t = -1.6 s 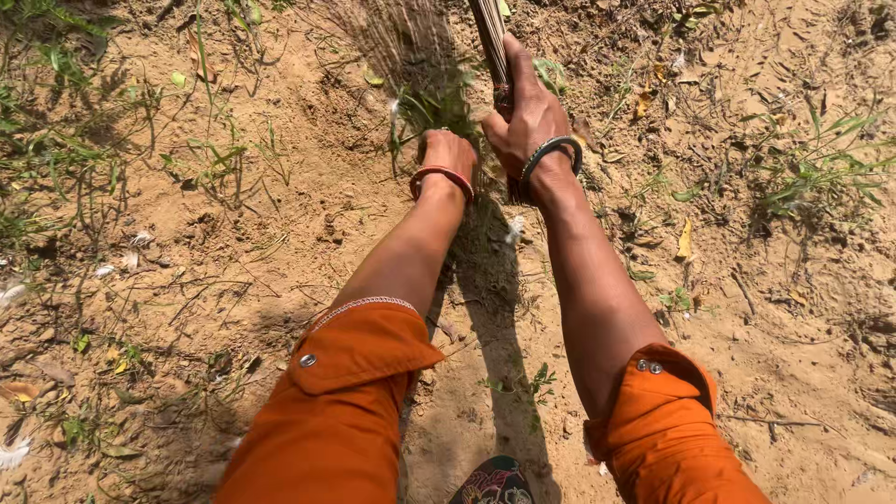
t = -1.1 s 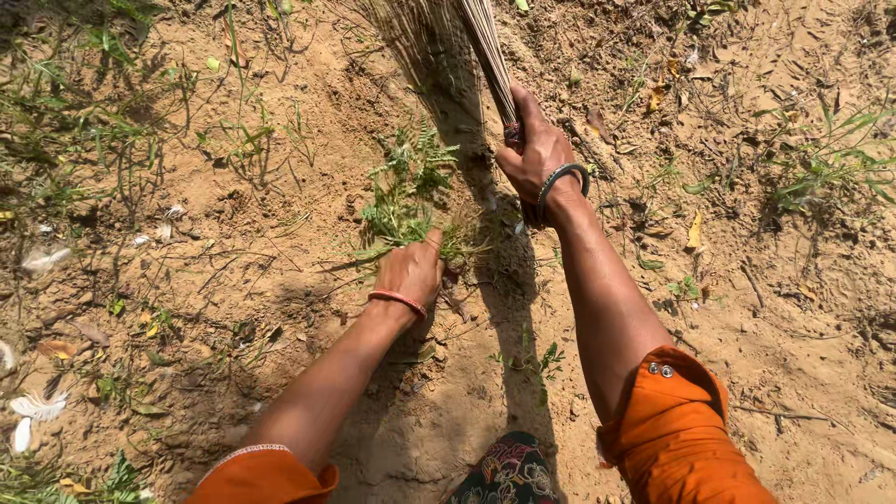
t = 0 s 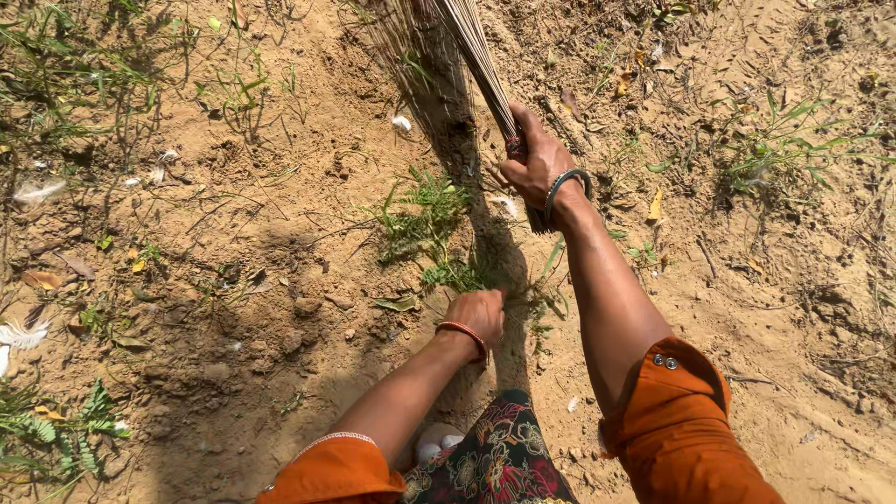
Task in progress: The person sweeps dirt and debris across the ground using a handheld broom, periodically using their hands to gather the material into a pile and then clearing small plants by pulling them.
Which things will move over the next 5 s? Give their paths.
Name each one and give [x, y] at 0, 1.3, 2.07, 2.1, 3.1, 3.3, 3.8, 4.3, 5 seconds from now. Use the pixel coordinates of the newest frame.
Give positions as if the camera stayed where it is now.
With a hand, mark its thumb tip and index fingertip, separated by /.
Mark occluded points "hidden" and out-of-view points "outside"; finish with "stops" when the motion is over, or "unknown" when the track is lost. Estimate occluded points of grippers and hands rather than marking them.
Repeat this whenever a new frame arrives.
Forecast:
straw hand broom: [480, 63] [497, 77] [455, 190] [442, 188] [321, 148] [149, 200] outside outside outside
bunch of feathery-leaved weeds: [431, 231] [337, 202] [392, 170] [367, 161] [187, 176] outside [17, 288] stops
left hand: [493, 307]/[490, 308] [396, 232]/[392, 242] [418, 174]/[401, 178] [392, 172]/[380, 178] [84, 135]/[48, 97] [44, 173]/outside [172, 218]/[130, 210] [185, 194]/[168, 182] [196, 110]/[186, 98]
right hand: [510, 166]/[515, 104] [527, 218]/[541, 162] [480, 336]/[490, 272] [473, 341]/[477, 275] [393, 283]/[392, 220] [345, 287]/[296, 241] [216, 229]/[135, 170] [137, 141]/[57, 77] outside

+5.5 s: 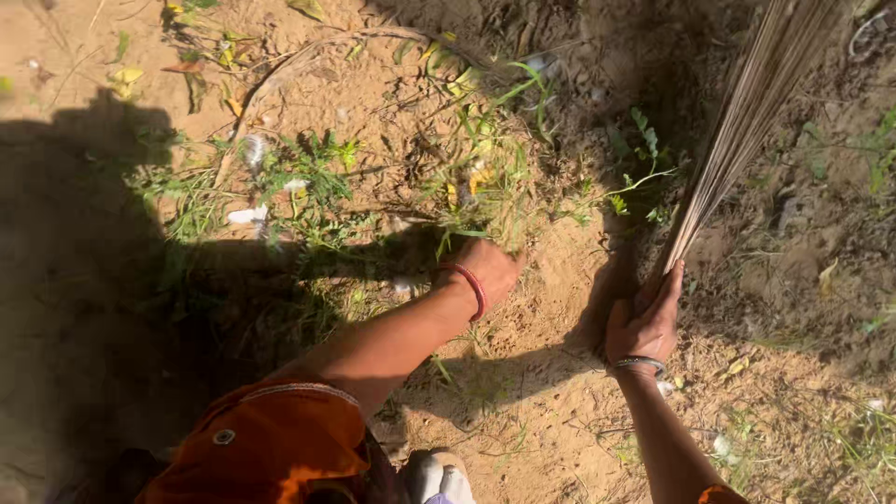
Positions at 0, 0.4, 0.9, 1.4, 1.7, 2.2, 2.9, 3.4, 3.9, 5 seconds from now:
straw hand broom: [728, 154] [713, 155] [654, 210] [637, 227] [642, 223] [553, 179] [597, 165] [665, 94] [652, 49] [502, 205]
clump of long-bladed grass weeds: [521, 119] [521, 119] [521, 119] [521, 119] [521, 119] [493, 166] [510, 177] [556, 96] [477, 59] [235, 133]
left hand: [499, 279]/[518, 252] [484, 306]/[485, 263] [505, 411]/[470, 395] [521, 409]/[517, 401] [477, 314]/[472, 295] [485, 235]/[480, 226] [537, 202]/[521, 182] [574, 175]/[568, 168] [528, 134]/[524, 140] [308, 214]/[293, 212]
right hand: [628, 306]/[684, 262] [633, 306]/[682, 259] [580, 324]/[629, 290] [574, 351]/[615, 312] [580, 358]/[626, 316] [529, 318]/[565, 262] [631, 263]/[638, 196] [667, 208]/[685, 134] [669, 203]/[684, 131] [680, 247]/[677, 193]

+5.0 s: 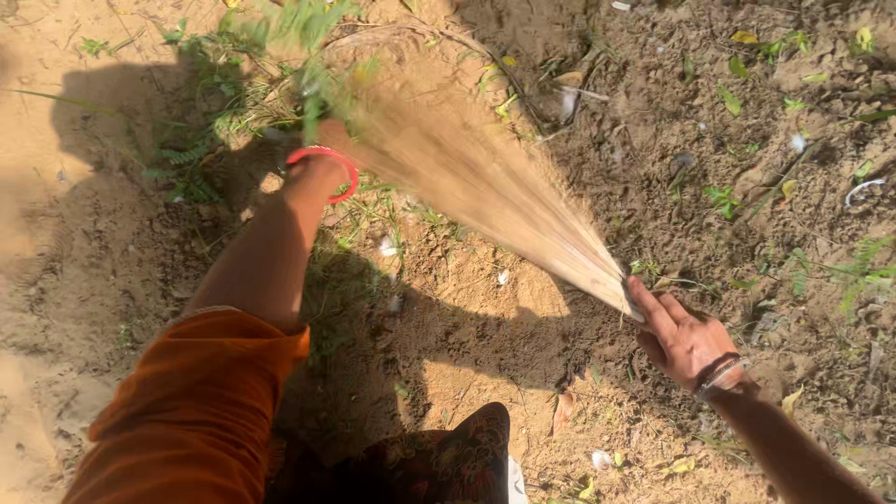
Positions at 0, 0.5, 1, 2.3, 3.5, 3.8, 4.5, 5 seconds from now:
straw hand broom: [504, 210] [539, 39] [522, 69] [440, 66] [471, 63] [487, 75] [509, 93] [513, 94]
clump of long-bladed grass weeds: [301, 56] [279, 69] [269, 86] stops
small green weed sprigs: hidden hidden hidden [441, 125] [468, 150] [550, 162] [515, 200] [460, 315]
left hand: [331, 150]/[318, 144] [314, 164]/[293, 125] [294, 202]/[272, 158] [466, 168]/[454, 153] [479, 165]/[470, 174] [532, 183]/[531, 176] [482, 198]/[487, 194] [435, 313]/[442, 289]
right hand: [653, 301]/[663, 250] [642, 118]/[625, 76] [630, 128]/[625, 108] [549, 177]/[545, 130] [548, 170]/[547, 123] [557, 168]/[547, 119] [553, 166]/[551, 121] [553, 167]/[554, 122]

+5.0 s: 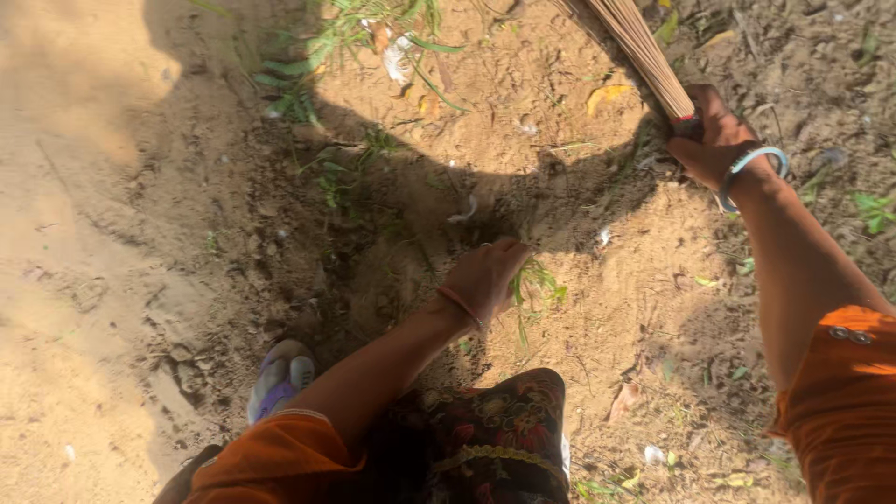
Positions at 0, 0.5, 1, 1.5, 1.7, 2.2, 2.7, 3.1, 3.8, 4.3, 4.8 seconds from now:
straw hand broom: [644, 56] [630, 52] [617, 53] [638, 61] [677, 68] [507, 152] [511, 171] [503, 150] [504, 153] [522, 149] [525, 93]
small green weed sprigs: [536, 287] [542, 288] [408, 247] [402, 197] [356, 149] [416, 304] [430, 233] [355, 228] [382, 149] [398, 143] [370, 138]
left hand: [509, 280]/[522, 257] [525, 279]/[534, 276] [400, 282]/[387, 294] [389, 221]/[376, 219] [367, 176]/[364, 173] [391, 320]/[377, 333] [425, 249]/[424, 235] [338, 251]/[327, 258] [404, 189]/[391, 210] [403, 163]/[393, 164] [360, 166]/[348, 150]
right hand: [671, 146]/[683, 96] [671, 158]/[683, 103] [662, 167]/[679, 108] [676, 175]/[692, 116] [707, 161]/[717, 105] [663, 264]/[656, 215] [642, 286]/[634, 236] [630, 264]/[623, 223] [630, 268]/[622, 226] [635, 270]/[631, 226] [631, 246]/[637, 199]

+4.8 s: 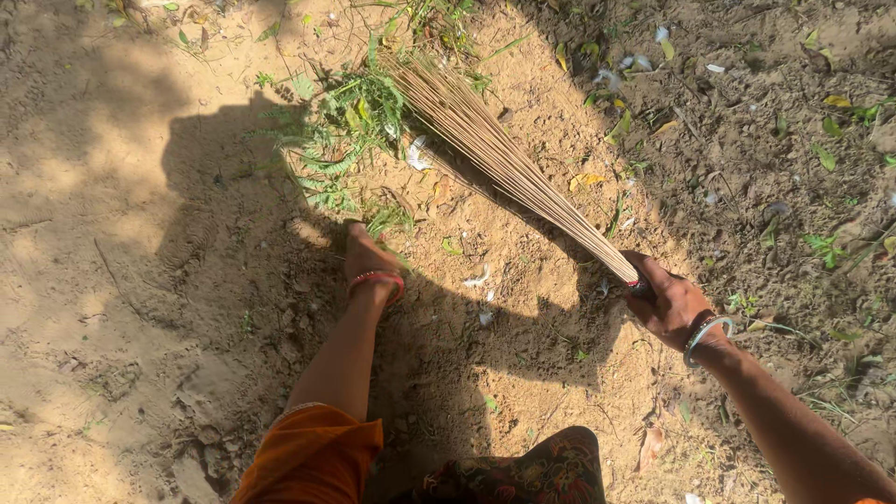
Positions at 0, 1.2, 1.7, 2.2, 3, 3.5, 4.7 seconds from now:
straw hand broom: [518, 175] [515, 300] [584, 62] [535, 81] [475, 178] [571, 21] [506, 53]
left hand: [378, 245]/[366, 233] [238, 241]/[221, 231] [307, 243]/[295, 237] [423, 233]/[413, 233] [398, 169]/[393, 173] [306, 205]/[300, 208] [353, 88]/[351, 92]
right hand: [628, 295]/[626, 254] [656, 331]/[634, 304] [643, 143]/[652, 136] [632, 165]/[637, 164] [594, 227]/[575, 201] [615, 116]/[626, 114] [579, 181]/[586, 149]

